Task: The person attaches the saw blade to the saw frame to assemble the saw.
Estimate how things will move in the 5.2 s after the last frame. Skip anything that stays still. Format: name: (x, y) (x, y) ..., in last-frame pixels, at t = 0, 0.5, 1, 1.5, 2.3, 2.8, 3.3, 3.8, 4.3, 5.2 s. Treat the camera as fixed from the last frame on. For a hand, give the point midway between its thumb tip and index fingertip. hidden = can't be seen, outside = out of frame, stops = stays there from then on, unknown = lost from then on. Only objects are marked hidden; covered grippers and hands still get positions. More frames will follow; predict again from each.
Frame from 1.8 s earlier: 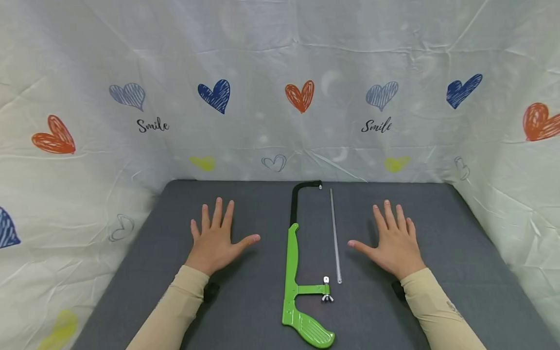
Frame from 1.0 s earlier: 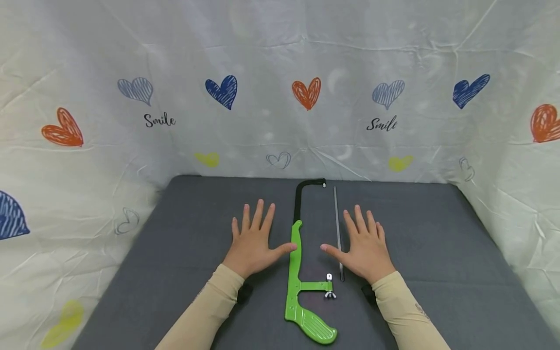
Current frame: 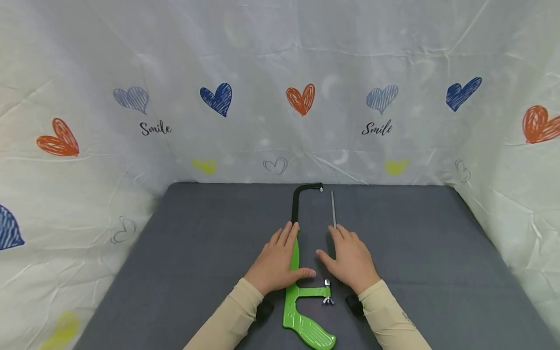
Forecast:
thin metal saw blade: (334, 222) (334, 222) (339, 233) (338, 233) (337, 232) (329, 230) stops
left hand: (290, 244) (292, 247) (293, 254) stops
right hand: (307, 237) (315, 239) (322, 249) (323, 251) (320, 248) (313, 242) stops

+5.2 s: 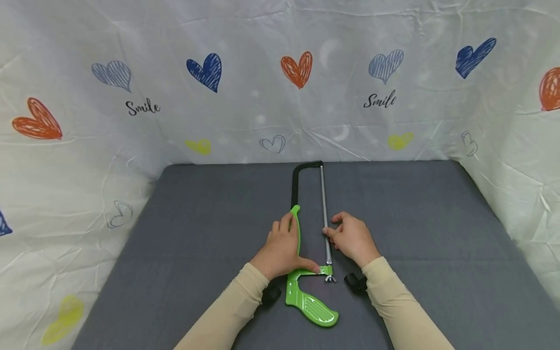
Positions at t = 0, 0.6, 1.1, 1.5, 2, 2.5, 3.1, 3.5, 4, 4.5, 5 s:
right hand: (310, 224) (314, 255) (315, 273) (314, 275) (311, 277) (312, 273) stops

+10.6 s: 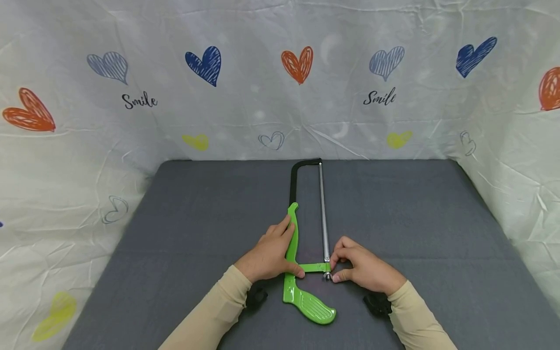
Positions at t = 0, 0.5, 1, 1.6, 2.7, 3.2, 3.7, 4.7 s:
right hand: (312, 272) (312, 272) (313, 274) (310, 273) (311, 274) (311, 273) (312, 271) (307, 250)

